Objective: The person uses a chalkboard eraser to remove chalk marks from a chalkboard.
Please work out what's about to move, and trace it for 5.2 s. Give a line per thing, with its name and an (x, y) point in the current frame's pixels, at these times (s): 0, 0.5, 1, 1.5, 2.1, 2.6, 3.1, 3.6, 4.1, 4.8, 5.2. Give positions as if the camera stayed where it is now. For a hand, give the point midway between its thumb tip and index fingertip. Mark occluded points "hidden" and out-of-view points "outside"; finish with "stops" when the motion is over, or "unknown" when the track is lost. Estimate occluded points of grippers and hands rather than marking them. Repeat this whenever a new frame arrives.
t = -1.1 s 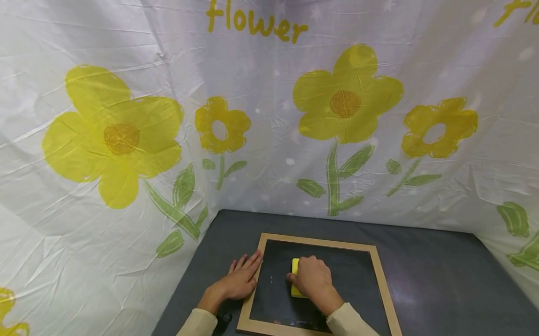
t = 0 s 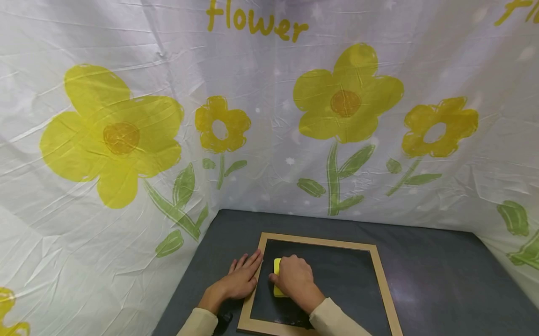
yellow chalkboard eraser: (281, 277) (281, 278) (292, 277) (313, 280) (345, 283) (364, 287) (372, 289) (365, 288) (352, 285) (339, 283) (332, 283)
right hand: (273, 273) (272, 273) (286, 273) (307, 275) (338, 283) (356, 287) (364, 288) (356, 289) (344, 285) (331, 282) (323, 280)

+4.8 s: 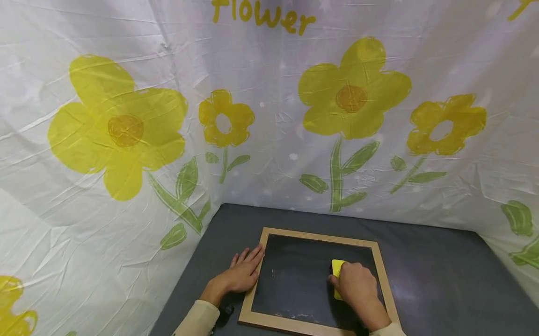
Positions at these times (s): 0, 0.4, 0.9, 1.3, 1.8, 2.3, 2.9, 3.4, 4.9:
yellow chalkboard eraser: (340, 279) (333, 279) (324, 277) (316, 276) (307, 274) (295, 272) (284, 270) (280, 277) (409, 278)
right hand: (332, 278) (324, 275) (315, 273) (308, 272) (298, 271) (287, 270) (279, 269) (275, 278) (405, 277)

